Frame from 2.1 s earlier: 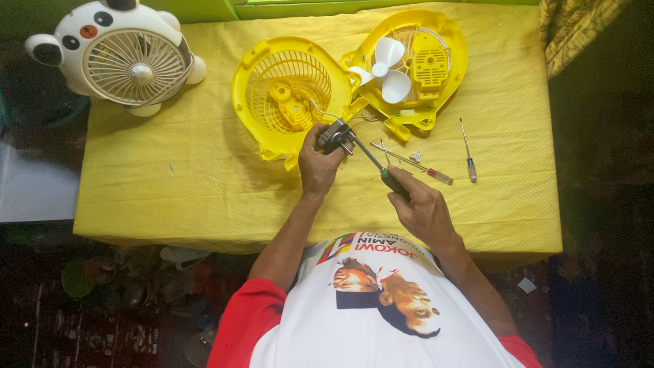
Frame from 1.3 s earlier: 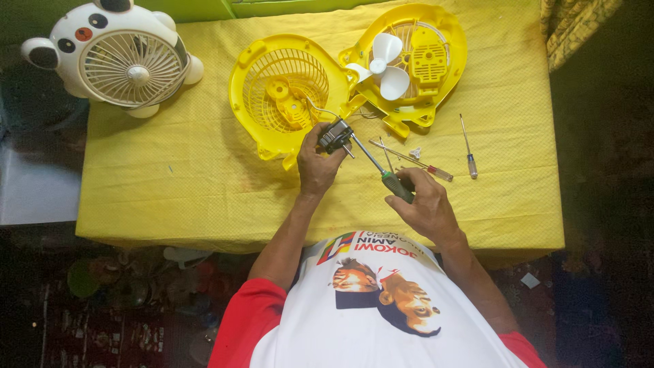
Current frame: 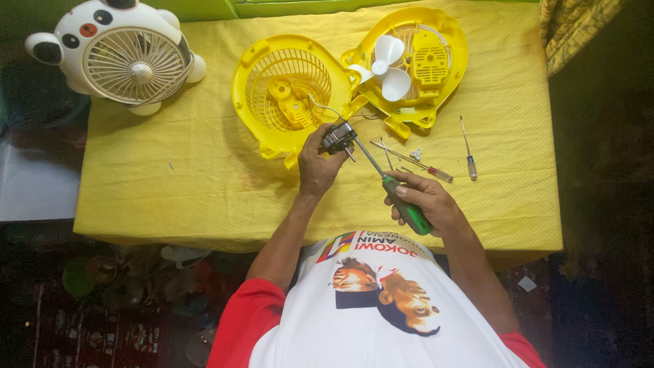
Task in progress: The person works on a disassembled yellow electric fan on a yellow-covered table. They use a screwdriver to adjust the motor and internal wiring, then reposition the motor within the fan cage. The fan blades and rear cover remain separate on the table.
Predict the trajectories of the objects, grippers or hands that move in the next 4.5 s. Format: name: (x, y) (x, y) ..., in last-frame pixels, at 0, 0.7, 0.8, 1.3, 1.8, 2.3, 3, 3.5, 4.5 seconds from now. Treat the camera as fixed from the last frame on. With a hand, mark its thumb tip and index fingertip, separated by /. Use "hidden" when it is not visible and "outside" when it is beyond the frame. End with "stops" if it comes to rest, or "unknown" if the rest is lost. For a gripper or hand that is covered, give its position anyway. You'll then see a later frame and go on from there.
green-handled screwdriver: (391, 186) (403, 169) (403, 169) (420, 176) stops
black and metal fan motor with wires: (338, 137) (333, 143) (332, 143) (328, 137) (328, 141) (317, 134) (318, 127) (296, 110) (296, 88)
left hand: (349, 149)/(332, 124) (334, 146)/(330, 130) (333, 145)/(328, 131) (326, 140)/(323, 126) (320, 136)/(322, 122) (312, 135)/(315, 123) (310, 128)/(313, 119) (291, 112)/(292, 101) (299, 92)/(290, 80)
right hand: (400, 190)/(386, 177) (407, 179)/(409, 165) (408, 177)/(410, 163) (371, 150)/(374, 146) (356, 145)/(353, 144) (359, 144)/(358, 145) (341, 155)/(352, 144) (355, 116)/(361, 103) (295, 63)/(290, 58)

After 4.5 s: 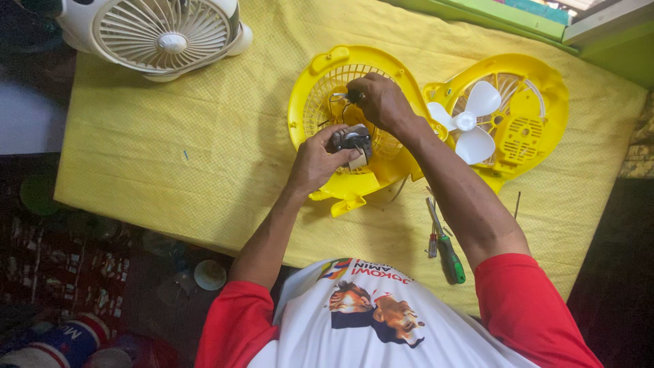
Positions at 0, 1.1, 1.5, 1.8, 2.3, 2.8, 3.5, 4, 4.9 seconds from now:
black and metal fan motor with wires: (354, 145) (354, 134) (359, 133) (363, 133) (365, 143) (372, 153) (374, 155) (368, 159) (377, 148)
yellow fan cage half: (355, 121) (355, 121) (355, 121) (355, 121) (352, 139) (346, 152) (336, 170) stops
left hand: (357, 155)/(348, 129) (360, 134)/(360, 125) (358, 130)/(361, 127) (319, 120)/(304, 99) (302, 149)/(283, 117) (325, 146)/(322, 120) (340, 134)/(343, 123) (348, 137)/(348, 131) (347, 134)/(348, 136)
right hand: (356, 99)/(351, 90) (358, 150)/(354, 109) (348, 152)/(360, 114) (354, 149)/(366, 112) (356, 158)/(367, 123) (360, 170)/(380, 133) (363, 170)/(380, 137) (360, 173)/(373, 142) (376, 157)/(393, 127)

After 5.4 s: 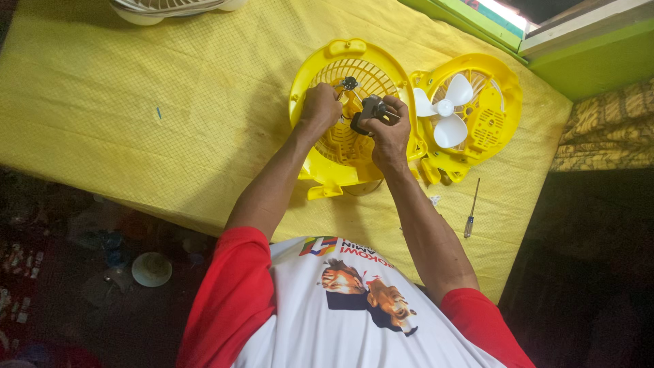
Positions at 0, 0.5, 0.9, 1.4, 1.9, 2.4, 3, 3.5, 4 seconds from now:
black and metal fan motor with wires: (371, 114) (361, 119) (367, 119) (379, 130) (384, 135) (384, 136) (374, 134) (354, 133) (346, 133)
left hand: (336, 106)/(334, 107) (335, 103)/(332, 94) (335, 107)/(332, 96) (355, 96)/(358, 97) (359, 115)/(359, 115) (358, 117)/(358, 114) (353, 115)/(350, 118) (338, 117)/(348, 119) (337, 110)/(346, 111)
right hand: (365, 123)/(385, 98) (359, 127)/(371, 102) (363, 127)/(380, 101) (376, 142)/(393, 112) (377, 144)/(398, 117) (379, 144)/(400, 118) (365, 146)/(382, 118) (349, 147)/(359, 118) (338, 145)/(349, 120)

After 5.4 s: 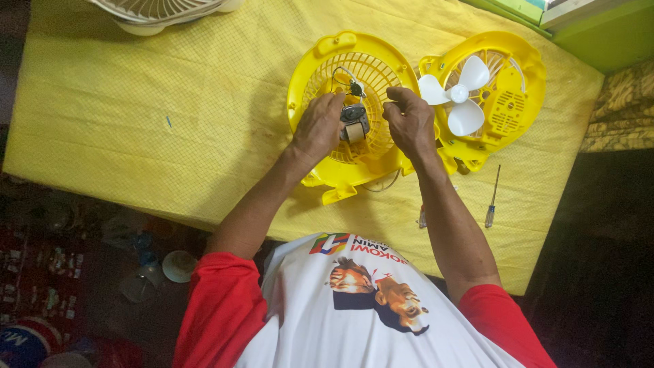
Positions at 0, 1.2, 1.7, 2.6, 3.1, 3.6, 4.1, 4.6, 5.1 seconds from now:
yellow fan cage half: (354, 110) (354, 110) (354, 110) (354, 110) (360, 110) (375, 123) (373, 118) stops
left hand: (339, 126)/(341, 96) (358, 142)/(367, 105) (360, 141)/(359, 105) (333, 139)/(331, 120) (321, 127)/(285, 89) (340, 128)/(325, 94) (358, 180)/(367, 160) (357, 177)/(366, 165) (354, 174)/(361, 168)
right hand: (389, 104)/(391, 91) (367, 91)/(362, 82) (363, 89)/(359, 77) (378, 106)/(375, 92) (392, 157)/(394, 151) (389, 196)/(390, 191) (367, 194)/(370, 192) (367, 193)/(367, 190) (370, 194)/(371, 195)

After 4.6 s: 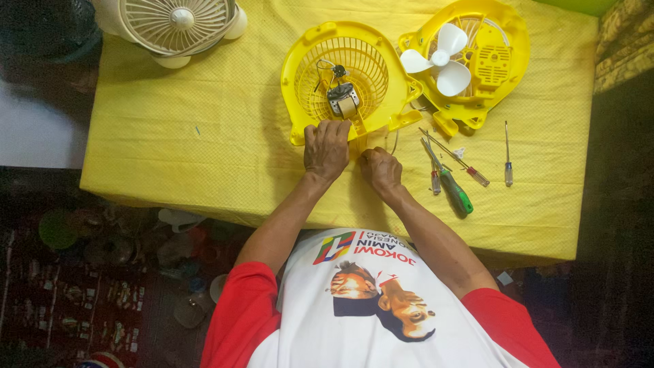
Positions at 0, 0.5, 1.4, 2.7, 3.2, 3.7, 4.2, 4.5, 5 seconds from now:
black and metal fan motor with wires: (343, 99) (343, 99) (343, 103) (345, 117) (346, 119) (343, 120) (340, 113) (339, 109) (340, 106)
yellow fan cage half: (344, 84) (342, 83) (343, 86) (339, 97) stops
left hand: (341, 137)/(347, 123) (339, 135)/(343, 128) (336, 110)/(329, 89) (332, 109)/(330, 82) (331, 115)/(332, 86) (334, 121)/(331, 89) (338, 122)/(330, 95) stops
right hand: (362, 158)/(363, 157) (364, 158)/(366, 159) (360, 169)/(366, 166) (348, 59)/(348, 48) (343, 66)/(343, 54) (365, 75)/(365, 68) (367, 166)/(369, 163) (359, 173)/(362, 162) (358, 163)/(364, 156)

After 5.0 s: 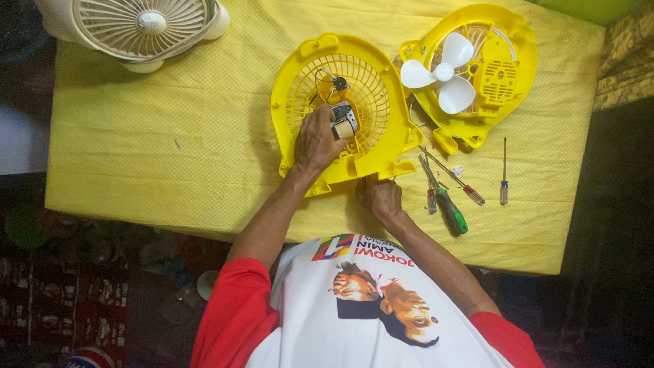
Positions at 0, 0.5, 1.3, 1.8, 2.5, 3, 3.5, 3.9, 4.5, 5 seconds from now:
black and metal fan motor with wires: (343, 120) (347, 122) (354, 129) (356, 127) stops
yellow fan cage half: (340, 108) (346, 116) (349, 116) (349, 111) (347, 112) (348, 107) (350, 113) stops
left hand: (342, 141)/(332, 116) (345, 141)/(336, 120) (350, 146)/(344, 127) (355, 145)/(346, 124) (354, 144)/(344, 125) (354, 141)/(346, 123) (357, 143)/(345, 125) (355, 145)/(346, 128) (359, 143)/(352, 124) (359, 143)/(348, 128)
right hand: (361, 180)/(367, 172) (361, 189)/(359, 165) (372, 178)/(373, 165) (373, 178)/(372, 165) (372, 178)/(374, 167) (369, 171)/(375, 155) (373, 171)/(371, 156) (371, 173)/(371, 152) (368, 174)/(371, 162) (367, 173)/(368, 163)

